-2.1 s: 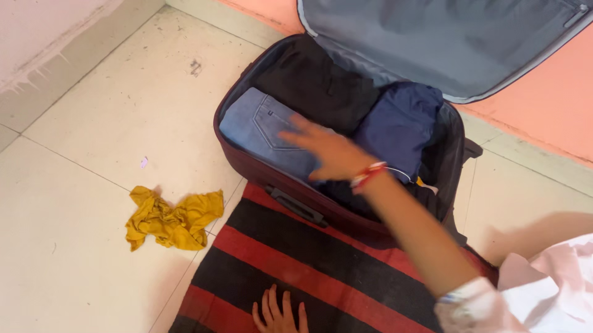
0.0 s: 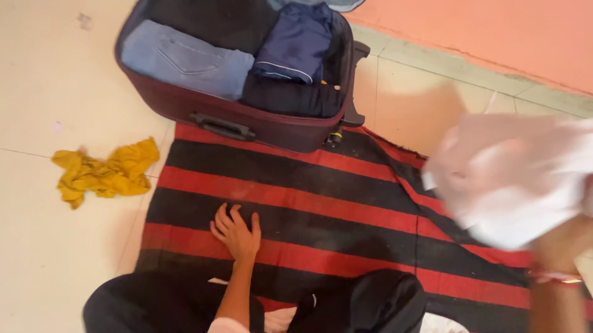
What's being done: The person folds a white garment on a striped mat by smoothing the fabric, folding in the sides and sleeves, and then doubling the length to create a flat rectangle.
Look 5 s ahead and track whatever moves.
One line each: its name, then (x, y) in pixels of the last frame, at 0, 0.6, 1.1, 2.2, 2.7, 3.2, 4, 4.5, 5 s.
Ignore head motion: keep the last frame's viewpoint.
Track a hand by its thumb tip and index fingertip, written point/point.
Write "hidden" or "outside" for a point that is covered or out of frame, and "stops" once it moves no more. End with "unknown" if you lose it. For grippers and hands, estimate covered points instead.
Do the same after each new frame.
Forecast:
white trousers: (510, 176) (341, 213) (320, 229) (297, 228) (283, 221) (283, 219) (267, 223) (291, 236) (275, 260)
left hand: (255, 212)/(237, 205) (248, 253)/(245, 244) (200, 239)/(203, 231) (197, 213)/(187, 208) (224, 257)/(209, 226) (234, 260)/(234, 256) (201, 216)/(195, 215) (199, 262)/(212, 239) (267, 234)/(280, 225)
right hand: (517, 194)/(563, 175) (339, 272)/(354, 249) (407, 228)/(408, 238) (318, 310)/(326, 332) (334, 297)/(339, 291) (307, 313)/(308, 296) (305, 297)/(315, 281) (354, 291)/(346, 277) outside

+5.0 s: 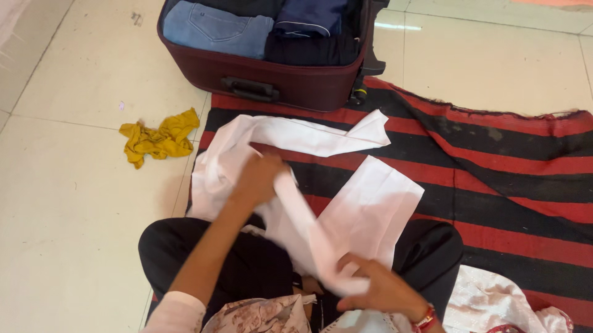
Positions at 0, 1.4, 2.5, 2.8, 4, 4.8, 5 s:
white trousers: (292, 199) (262, 186) (269, 191) (280, 181) (287, 161) (285, 170) (293, 166)
left hand: (284, 176)/(294, 167) (143, 218)/(137, 209) (252, 152)/(239, 129) (237, 134)/(225, 122) (271, 147)/(276, 137) (232, 208)/(222, 174) (233, 205)/(224, 176)
right hand: (339, 299)/(340, 271) (387, 233)/(378, 229) (350, 179)/(351, 170) (447, 142)/(451, 143) (457, 141)/(474, 114) (414, 195)/(431, 193) (458, 197)/(475, 195)

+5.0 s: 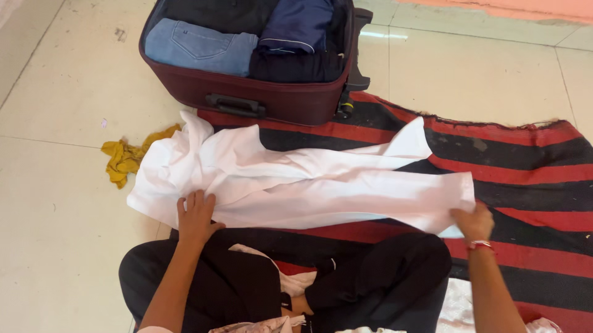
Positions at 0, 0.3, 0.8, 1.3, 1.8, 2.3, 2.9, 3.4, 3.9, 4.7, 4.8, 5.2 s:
white trousers: (283, 185) (285, 189) (285, 192) (270, 192) (277, 194) (274, 194) (279, 191) (284, 192) (291, 199) (306, 190) (316, 175) (324, 178)
left hand: (221, 227)/(212, 198) (220, 221)/(211, 209) (206, 165)/(185, 177) (179, 164)/(148, 199) (158, 191)/(143, 215) (126, 195)/(126, 214) (158, 224)/(159, 225) (148, 221)/(149, 222) (220, 245)/(228, 223) (252, 252)/(258, 216) (263, 253)/(259, 211) (247, 216)/(255, 200)
right hand: (449, 210)/(466, 208) (440, 220)/(474, 218) (412, 206)/(432, 188) (337, 184)/(339, 164) (463, 213)/(492, 200) (356, 188)/(348, 177) (399, 194)/(403, 175) (400, 187)/(399, 185) (457, 248)/(459, 248) (498, 161)/(494, 152) (530, 143)/(520, 132) (530, 147)/(528, 138)

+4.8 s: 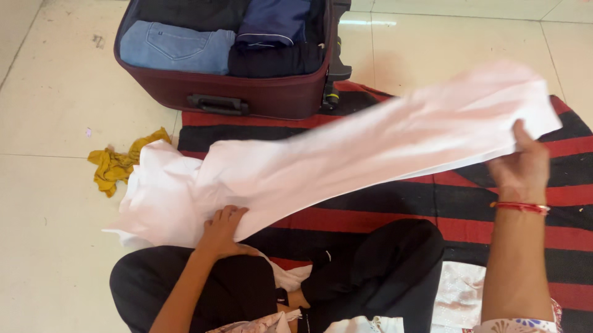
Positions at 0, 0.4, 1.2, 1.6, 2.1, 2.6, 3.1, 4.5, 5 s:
white trousers: (301, 171) (310, 173) (272, 190) (269, 179) (265, 189) (267, 193) (273, 193) (289, 192) (333, 193)
left hand: (253, 252)/(247, 210) (236, 216)/(243, 199) (208, 241)/(217, 213) (149, 229)/(152, 198) (179, 232)/(186, 213) (205, 226)/(208, 204) (256, 153)/(256, 144) (288, 249)/(285, 224) (221, 210)/(204, 203)
right hand: (515, 126)/(506, 115) (516, 130)/(514, 121) (442, 194)/(448, 197) (460, 162)/(453, 158) (436, 199)/(444, 199) (435, 187)/(443, 179) (421, 170)/(425, 166) (462, 186)/(481, 187) (488, 191)/(512, 184)

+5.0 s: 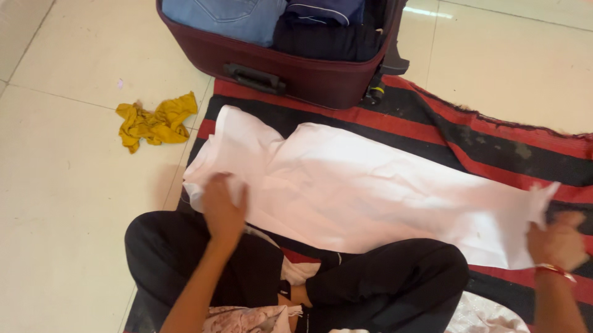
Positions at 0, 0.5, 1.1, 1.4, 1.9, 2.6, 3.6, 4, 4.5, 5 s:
white trousers: (357, 190) (342, 187) (341, 186) (334, 187) (314, 181) (303, 156) (292, 172) (319, 176) (325, 178) (325, 181)
left hand: (245, 188)/(229, 178) (211, 169)/(202, 167) (190, 171)/(197, 170) (231, 155)/(219, 143) (232, 165)/(212, 130) (218, 132)/(206, 130) (213, 120)/(210, 123) (204, 120)/(199, 119) (199, 161)/(179, 168) (194, 181)/(181, 174)
right hand: (530, 220)/(560, 217) (468, 226)/(482, 217) (467, 228)/(479, 220) (431, 202)/(462, 180) (298, 127)/(299, 119) (318, 51)/(318, 51) (264, 125)/(250, 115) (215, 216)/(206, 211) (229, 210)/(225, 195) (308, 226)/(306, 219)

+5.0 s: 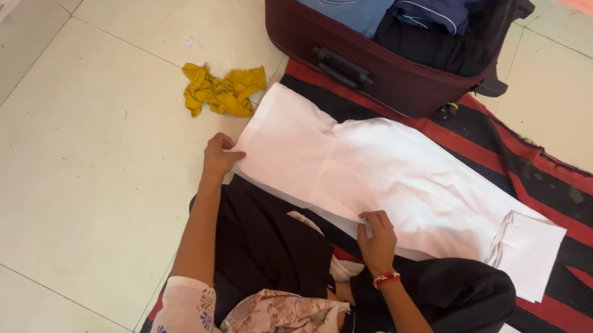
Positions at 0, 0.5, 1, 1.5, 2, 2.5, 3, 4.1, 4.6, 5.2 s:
white trousers: (385, 183) (389, 190) (389, 191) (389, 190) (391, 191) (390, 191) (377, 189) (366, 181) stops
left hand: (243, 155)/(230, 146) (251, 165)/(234, 146) (255, 171)/(240, 154) (255, 155)/(235, 144) (260, 174)/(239, 155) (263, 160)/(254, 148) (240, 145)/(233, 140) (313, 179)/(316, 161) (363, 259)/(376, 239) (368, 266)/(385, 245)
right hand: (361, 224)/(361, 216) (354, 241)/(352, 230) (344, 243)/(349, 231) (348, 239)/(350, 231) (348, 240)/(352, 231) (348, 242)/(351, 233) (346, 242)/(344, 223) (390, 255)/(385, 238) (450, 240)/(455, 230) (458, 254)/(486, 231)

